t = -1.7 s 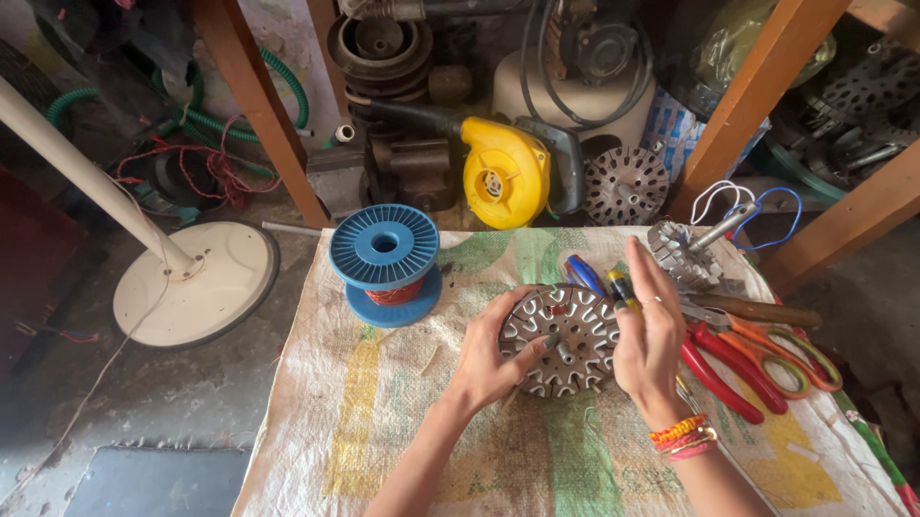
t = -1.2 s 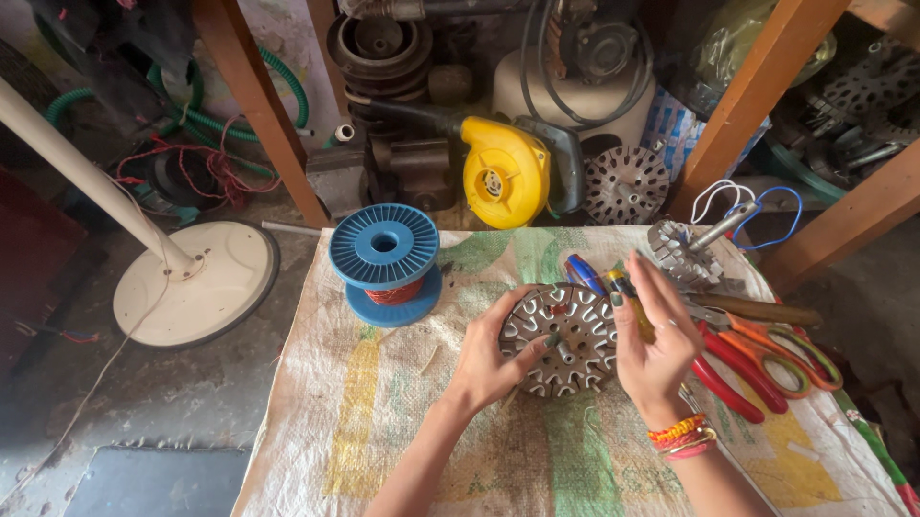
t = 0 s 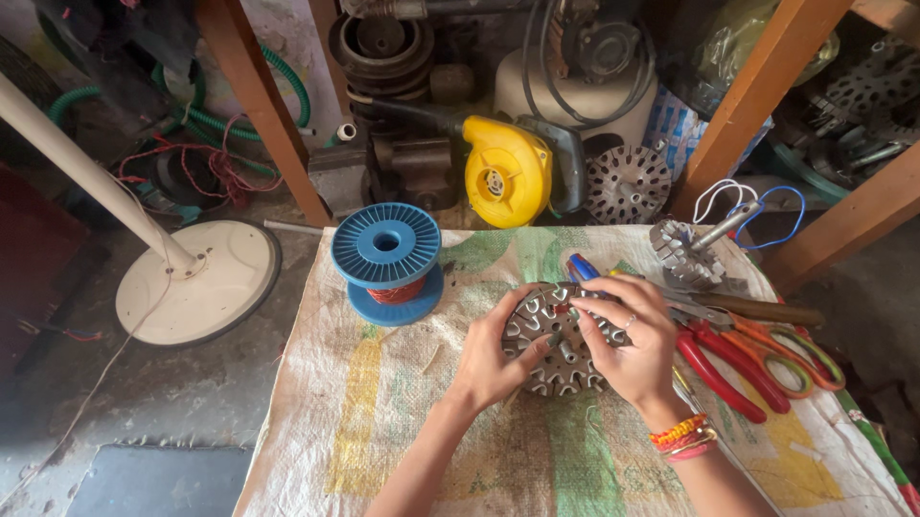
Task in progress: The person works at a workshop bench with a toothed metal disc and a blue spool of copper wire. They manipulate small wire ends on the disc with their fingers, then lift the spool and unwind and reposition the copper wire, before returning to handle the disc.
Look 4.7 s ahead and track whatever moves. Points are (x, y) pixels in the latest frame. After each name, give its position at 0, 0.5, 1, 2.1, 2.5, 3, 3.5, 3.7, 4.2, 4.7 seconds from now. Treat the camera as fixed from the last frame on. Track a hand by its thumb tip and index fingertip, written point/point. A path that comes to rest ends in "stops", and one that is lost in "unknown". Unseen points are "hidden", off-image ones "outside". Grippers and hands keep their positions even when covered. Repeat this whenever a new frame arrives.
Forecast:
left hand: (545, 346)/(536, 287) (544, 345)/(537, 316) (542, 350)/(561, 305) (546, 351)/(537, 279) (546, 348)/(540, 294) (544, 347)/(541, 302) (544, 348)/(541, 306) (544, 348)/(542, 308) (546, 349)/(542, 309) (545, 350)/(531, 273)
right hand: (582, 313)/(579, 298) (575, 324)/(570, 308) (587, 317)/(573, 294) (578, 318)/(571, 279) (603, 292)/(603, 271) (637, 281)/(638, 277) (683, 282)/(682, 281) (725, 274)/(719, 275) (636, 280)/(662, 237) (585, 314)/(628, 258)

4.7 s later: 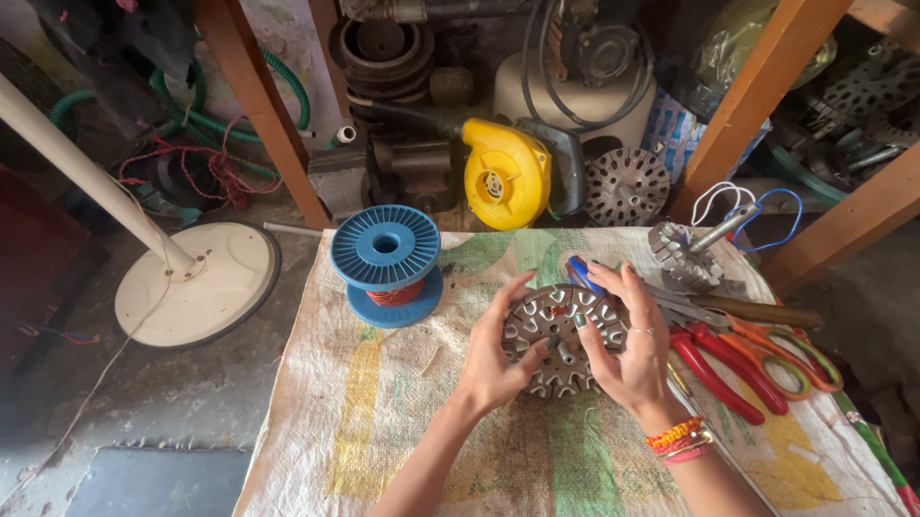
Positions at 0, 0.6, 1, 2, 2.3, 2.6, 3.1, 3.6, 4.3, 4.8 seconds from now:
left hand: (544, 352)/(530, 275) (539, 349)/(563, 303) (548, 349)/(549, 282) (550, 350)/(538, 283) (546, 355)/(543, 284) (543, 356)/(540, 287) (543, 355)/(544, 281) (552, 346)/(545, 286) (549, 349)/(545, 291) (541, 358)/(550, 283)
right hand: (584, 316)/(627, 260) (581, 332)/(568, 278) (573, 341)/(564, 273) (570, 342)/(564, 274) (573, 332)/(578, 262) (578, 322)/(579, 263) (579, 317)/(580, 262) (599, 305)/(579, 271) (612, 290)/(583, 265) (616, 289)/(584, 267)

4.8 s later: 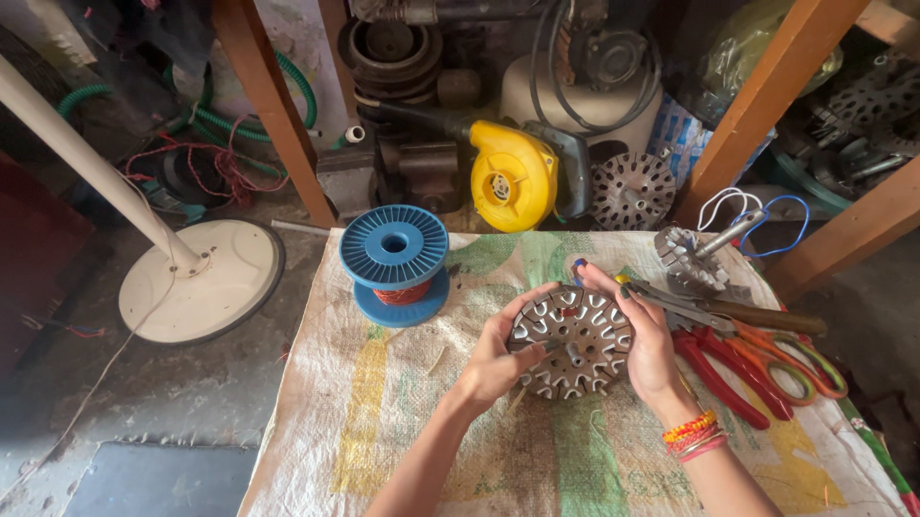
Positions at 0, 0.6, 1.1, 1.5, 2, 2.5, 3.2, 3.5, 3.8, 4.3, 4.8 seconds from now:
left hand: (545, 360)/(555, 286) (547, 359)/(556, 308) (544, 362)/(551, 288) (541, 363)/(549, 296) (543, 358)/(554, 314) (544, 360)/(547, 293) (539, 354)/(555, 295) (536, 357)/(579, 331) (535, 356)/(574, 298) (536, 357)/(572, 295) (544, 358)/(545, 275)
right hand: (620, 292)/(588, 270) (632, 292)/(611, 253) (662, 296)/(686, 235) (626, 305)/(649, 242) (586, 316)/(585, 281) (629, 305)/(630, 283) (618, 310)/(612, 297) (620, 310)/(614, 297) (624, 308)/(617, 294) (610, 318)/(598, 307) (605, 311)/(594, 292)

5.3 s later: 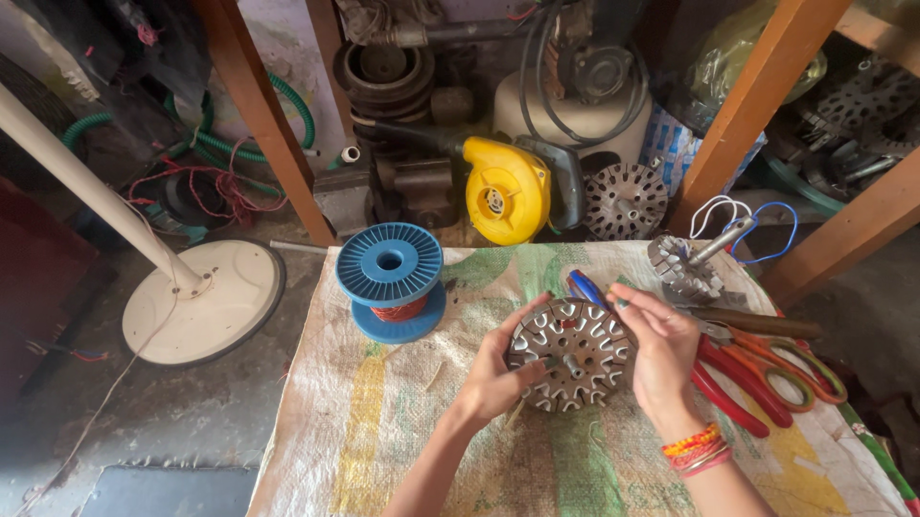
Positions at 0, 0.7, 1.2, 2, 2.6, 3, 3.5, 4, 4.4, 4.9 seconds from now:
left hand: (543, 376)/(544, 299) (547, 375)/(551, 325) (546, 373)/(550, 322) (548, 363)/(544, 303) (525, 369)/(589, 334) (535, 365)/(549, 299) (537, 366)/(533, 294) (537, 371)/(548, 302) stops
right hand: (622, 307)/(622, 288) (630, 293)/(620, 264) (588, 327)/(580, 278) (643, 304)/(642, 288) (648, 309)/(640, 293) (636, 311)/(629, 294) (612, 314)/(604, 298) (640, 300)/(631, 284) (623, 303)/(612, 289) (623, 310)/(610, 293)

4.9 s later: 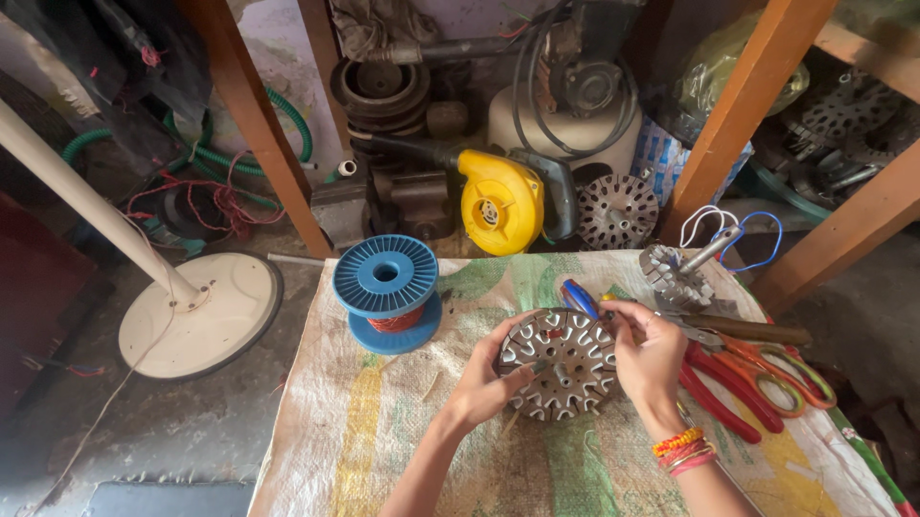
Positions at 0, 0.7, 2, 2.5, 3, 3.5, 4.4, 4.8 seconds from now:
left hand: (533, 379)/(539, 316) (529, 379)/(536, 315) (532, 379)/(542, 339) (534, 382)/(543, 334) (537, 378)/(541, 331) (555, 359)/(517, 302) (544, 367)/(547, 312) (549, 364)/(536, 305)
right hand: (618, 318)/(604, 302) (598, 330)/(586, 309) (578, 323)/(564, 288) (580, 330)/(565, 292) (581, 340)/(571, 312) (599, 338)/(588, 324) (580, 344)/(566, 343) (582, 337)/(569, 323)

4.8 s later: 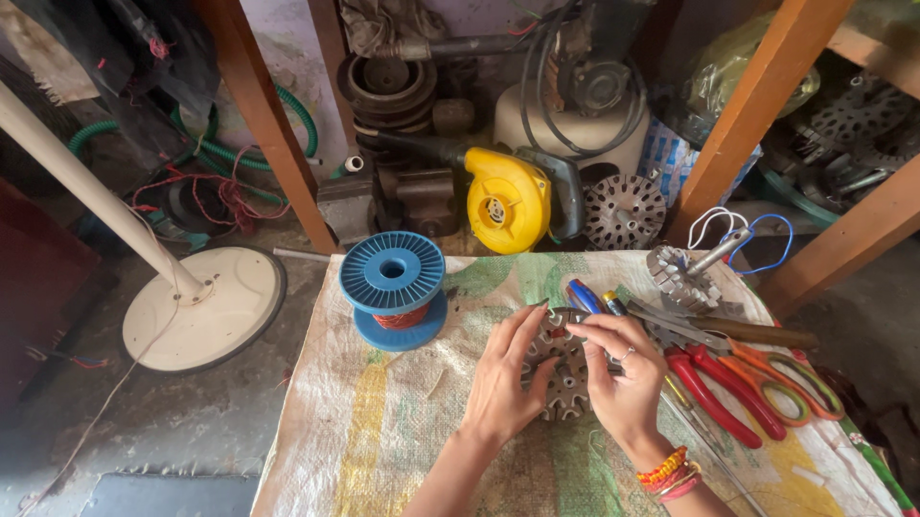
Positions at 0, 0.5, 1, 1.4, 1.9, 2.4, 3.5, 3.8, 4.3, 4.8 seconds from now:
right hand: (587, 337)/(574, 322) (585, 336)/(571, 328) (585, 338)/(565, 322) (591, 342)/(567, 320) (593, 340)/(571, 321) (599, 340)/(574, 313) (655, 322)/(640, 308) (614, 336)/(600, 328) (664, 331)/(651, 319) (706, 312)/(690, 302)

